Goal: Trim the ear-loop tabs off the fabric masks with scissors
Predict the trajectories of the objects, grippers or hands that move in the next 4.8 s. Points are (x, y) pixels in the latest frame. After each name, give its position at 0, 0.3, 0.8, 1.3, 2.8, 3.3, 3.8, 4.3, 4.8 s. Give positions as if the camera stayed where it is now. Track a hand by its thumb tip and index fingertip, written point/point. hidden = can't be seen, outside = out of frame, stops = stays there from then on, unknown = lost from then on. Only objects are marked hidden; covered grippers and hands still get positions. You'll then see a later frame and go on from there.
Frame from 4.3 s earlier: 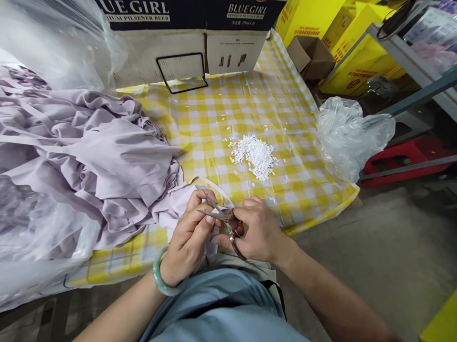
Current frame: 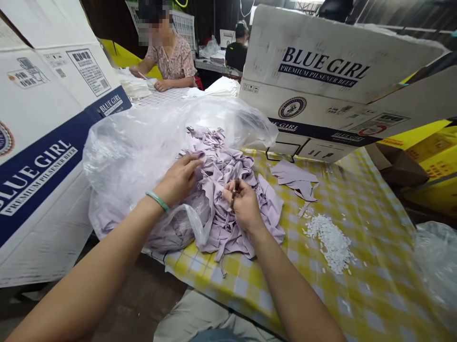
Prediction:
metal scissors: (236, 187) (269, 208) (260, 204) (240, 200) (329, 292) (292, 233) (289, 276) (322, 296) (320, 295)
lilac fabric mask: (266, 204) (255, 201) (259, 201) (260, 202) (274, 256) (266, 245) (276, 251) (283, 251) (288, 247)
left hand: (196, 170)/(205, 164) (210, 180)/(213, 183) (221, 193)/(216, 199) (221, 193)/(214, 201) (284, 284)/(292, 293) (246, 263)/(250, 275) (274, 271)/(276, 285) (311, 264)/(313, 281) (317, 276)/(318, 292)
right hand: (221, 190)/(230, 190) (247, 213)/(259, 214) (243, 205)/(254, 205) (223, 202)/(234, 202) (291, 285)/(290, 270) (273, 248)/(274, 243) (279, 288)/(277, 269) (299, 294)/(302, 292) (307, 308)/(326, 321)

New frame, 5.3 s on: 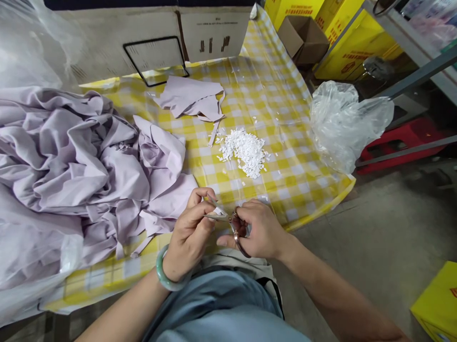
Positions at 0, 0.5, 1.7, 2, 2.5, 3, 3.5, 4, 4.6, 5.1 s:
metal scissors: (231, 219) (235, 217) (238, 227) (235, 228) (237, 229) (239, 225) (253, 197) (197, 208) (210, 199) (216, 187)
lilac fabric mask: (173, 203) (176, 202) (172, 209) (171, 208) (173, 207) (173, 206) (195, 224) (172, 229) (155, 217) (159, 218)
left hand: (213, 211)/(219, 228) (223, 211)/(229, 225) (217, 225)/(221, 242) (218, 227)/(220, 245) (222, 229)/(226, 245) (225, 225)/(228, 241) (181, 207)/(196, 195) (141, 217)/(147, 219) (170, 231)/(186, 235) (175, 234)/(186, 237)
right hand: (215, 243)/(240, 232) (221, 234)/(245, 233) (223, 255)/(245, 239) (224, 260)/(248, 242) (226, 255)/(254, 243) (231, 243)/(259, 238) (231, 210)/(241, 210) (178, 216)/(190, 216) (174, 203)/(177, 203) (175, 199)/(186, 195)

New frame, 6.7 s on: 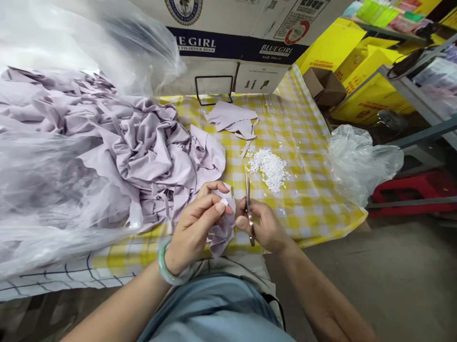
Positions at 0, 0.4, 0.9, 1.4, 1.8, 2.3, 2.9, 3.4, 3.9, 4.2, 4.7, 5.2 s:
metal scissors: (248, 206) (249, 214) (259, 203) (256, 199) (261, 209) (252, 219) (252, 220) (252, 219) (267, 224) (276, 222) (281, 299) outside
lilac fabric mask: (222, 220) (220, 215) (225, 217) (227, 221) (230, 218) (229, 213) (225, 203) (222, 201) (215, 200) (222, 204) (227, 263) (269, 36)
left hand: (224, 202)/(232, 214) (248, 208)/(248, 226) (247, 200)/(257, 208) (240, 196)/(251, 209) (238, 199)/(245, 210) (240, 209)/(250, 220) (243, 211)/(252, 219) (244, 210)/(251, 220) (259, 210)/(263, 220) (240, 222)/(239, 240) (226, 254)/(238, 239) (247, 25)/(246, 24)
right hand: (232, 220)/(240, 221) (245, 222)/(244, 218) (229, 213)/(239, 206) (239, 206)/(251, 200) (240, 222)/(249, 211) (240, 236)/(260, 230) (240, 236)/(263, 233) (243, 231)/(264, 236) (257, 227)/(276, 242) (253, 235)/(264, 209) (244, 325)/(270, 303) outside

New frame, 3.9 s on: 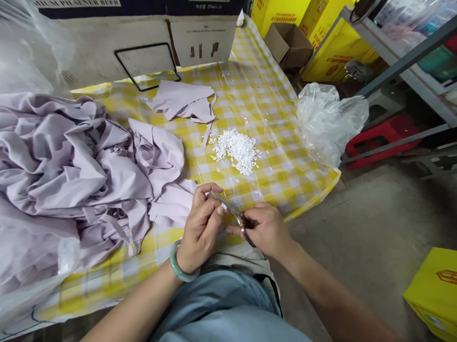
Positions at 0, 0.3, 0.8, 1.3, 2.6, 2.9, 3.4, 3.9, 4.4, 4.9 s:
metal scissors: (237, 216) (247, 211) (232, 332) outside (185, 193) (193, 187) (200, 192) (195, 216) (213, 218) (215, 217)
lilac fabric mask: (179, 203) (187, 205) (200, 269) outside (179, 94) stops
lilac fabric mask: (159, 152) (159, 152) (159, 152) (159, 152) (176, 180) (162, 201) (167, 194) (159, 198) (170, 194) (175, 192)
left hand: (221, 205)/(228, 215) (196, 229)/(200, 248) (187, 269)/(200, 247) outside (151, 198)/(158, 201) (110, 214)/(112, 214) (169, 219)/(173, 232) (156, 213)/(173, 224) (186, 215)/(198, 227) (191, 214)/(202, 224)
right hand: (225, 224)/(250, 232) (224, 232)/(233, 199) outside/(220, 339) outside (176, 205)/(179, 196) (181, 200)/(180, 195) (196, 205)/(188, 200) (165, 230)/(173, 220) (196, 239)/(224, 227) (202, 236)/(229, 229)

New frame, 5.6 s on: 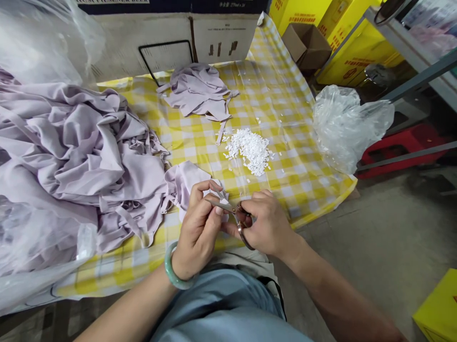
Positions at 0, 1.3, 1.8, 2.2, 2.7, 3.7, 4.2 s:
metal scissors: (233, 210) (202, 181) (249, 182) (251, 180) (212, 185) (209, 209) (209, 219)
lilac fabric mask: (191, 185) (194, 197) (205, 198) (219, 200) (210, 214) (184, 223) (194, 204)
left hand: (218, 206)/(227, 217) (173, 184)/(173, 182) (198, 165)/(209, 166) (179, 187)/(186, 188) (171, 221)/(173, 222) (166, 207)/(184, 218) (176, 214)/(187, 232)
right hand: (224, 222)/(247, 226) (202, 195)/(202, 184) (218, 194)/(233, 178) (235, 190)/(244, 182) (205, 196)/(203, 189) (182, 227)/(193, 209) (188, 241)/(221, 228)

